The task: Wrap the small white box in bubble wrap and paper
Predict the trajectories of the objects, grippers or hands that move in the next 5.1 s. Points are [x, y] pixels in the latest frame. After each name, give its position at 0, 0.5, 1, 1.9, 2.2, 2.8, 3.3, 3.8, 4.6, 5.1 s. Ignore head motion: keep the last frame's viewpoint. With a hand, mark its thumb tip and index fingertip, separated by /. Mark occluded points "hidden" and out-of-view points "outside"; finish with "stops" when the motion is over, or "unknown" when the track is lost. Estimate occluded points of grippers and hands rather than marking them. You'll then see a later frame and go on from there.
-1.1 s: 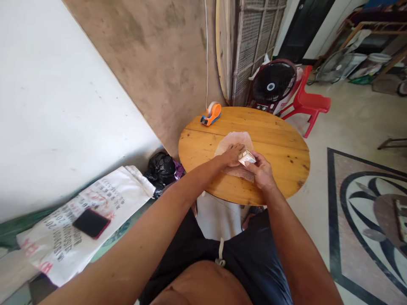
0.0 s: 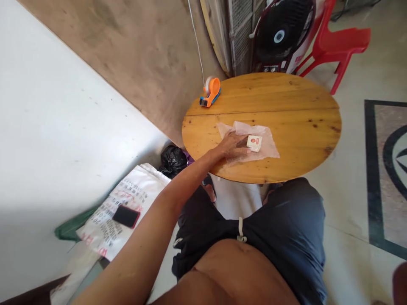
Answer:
small white box with red logo: hidden hidden [255, 142] [239, 136] [239, 136] [243, 142] [242, 144] [245, 148] [257, 142] [246, 136]
translucent pinkish bubble wrap sheet: hidden hidden [251, 139] [242, 128] [242, 128] [241, 132] [241, 134] [252, 140] [247, 139] [249, 132]

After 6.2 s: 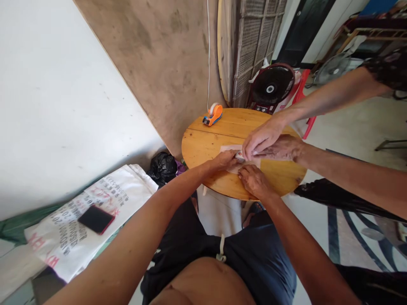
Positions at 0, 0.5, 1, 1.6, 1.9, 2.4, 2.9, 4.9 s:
translucent pinkish bubble wrap sheet: [239, 158] [231, 145] [231, 145] [231, 145] [231, 145] [231, 145] [231, 145] [228, 137]
left hand: [238, 160]/[240, 155] [230, 172]/[233, 159] [226, 171]/[229, 169] [219, 173]/[223, 162] [207, 178]/[209, 167] [226, 173]/[230, 163] [232, 166]/[237, 155] [235, 158]/[239, 154]

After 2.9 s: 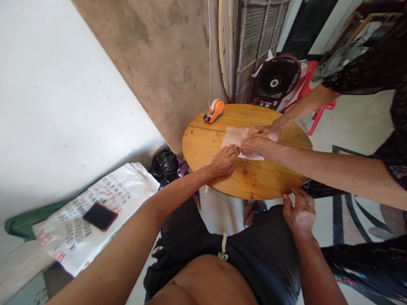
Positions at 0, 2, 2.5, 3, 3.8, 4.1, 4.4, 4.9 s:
translucent pinkish bubble wrap sheet: [240, 142] [230, 134] [230, 139] [233, 142] [239, 143] [239, 142] [241, 136] [241, 137]
left hand: [235, 164]/[240, 152] [238, 156]/[242, 151] [224, 153]/[228, 142] [230, 156]/[229, 156] unknown

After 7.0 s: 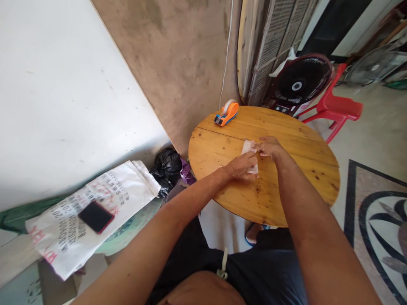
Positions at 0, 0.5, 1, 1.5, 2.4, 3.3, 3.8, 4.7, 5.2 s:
small white box with red logo: hidden hidden hidden hidden [251, 168] [254, 169] [254, 167] [252, 158] [253, 158]
translucent pinkish bubble wrap sheet: [251, 156] [249, 156] [251, 154] [254, 156] [250, 167] [252, 168] [252, 167] [251, 157] [252, 157]
left hand: [257, 177]/[253, 169] [257, 176]/[254, 169] [254, 175]/[253, 170] [249, 171]/[253, 168] [249, 172]/[251, 161] [245, 172]/[249, 170] [254, 173]/[249, 168] [253, 167]/[251, 152] [249, 160]/[239, 139]
right hand: [250, 145]/[260, 139] [244, 150]/[253, 147] [247, 142]/[255, 143] [254, 153]/[260, 149] [256, 169]/[252, 170] [260, 174]/[252, 170] [257, 172]/[252, 169] [259, 156]/[254, 152] [271, 159]/[270, 153]

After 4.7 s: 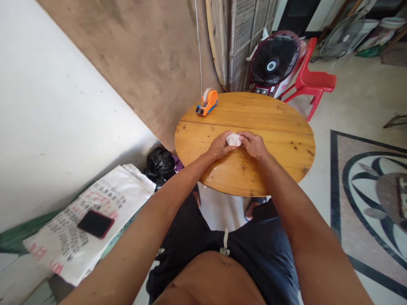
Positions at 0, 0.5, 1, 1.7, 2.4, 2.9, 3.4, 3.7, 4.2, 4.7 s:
small white box with red logo: [234, 140] [234, 139] [235, 139] [237, 145] [238, 150] stops
translucent pinkish bubble wrap sheet: [234, 140] [235, 139] [235, 139] [237, 144] [239, 148] [238, 146] stops
left hand: [236, 148]/[233, 135] [232, 143]/[220, 125] [229, 139]/[230, 131] [234, 151]/[234, 138] [234, 156]/[235, 140] [231, 156]/[234, 138] [232, 150]/[230, 145] [228, 147]/[224, 142] [218, 149]/[218, 139] [229, 144]/[227, 136]
right hand: [241, 138]/[236, 135] [252, 138]/[252, 133] unknown

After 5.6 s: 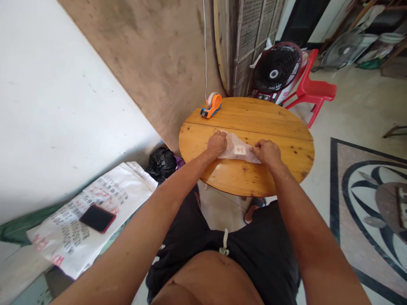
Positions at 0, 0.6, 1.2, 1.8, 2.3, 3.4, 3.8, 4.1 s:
small white box with red logo: [240, 150] [240, 150] [240, 150] [240, 152] [243, 152] [245, 153] [244, 168] [243, 172]
translucent pinkish bubble wrap sheet: [238, 149] [242, 149] [242, 150] [243, 148] [245, 151] [244, 163] [233, 160] [233, 160]
left hand: [224, 140]/[226, 138] [229, 143]/[226, 143] [237, 149]/[241, 148] [243, 160]/[239, 147] [236, 157]/[244, 150] [235, 155]/[239, 153] [236, 154]/[235, 149] [242, 154]/[242, 146]
right hand: [252, 148]/[256, 148] [262, 149]/[268, 146] [254, 146]/[251, 145] [250, 137]/[255, 138] [254, 140]/[259, 137] [247, 159]/[247, 155] [247, 174]/[244, 161] [246, 179]/[243, 165]

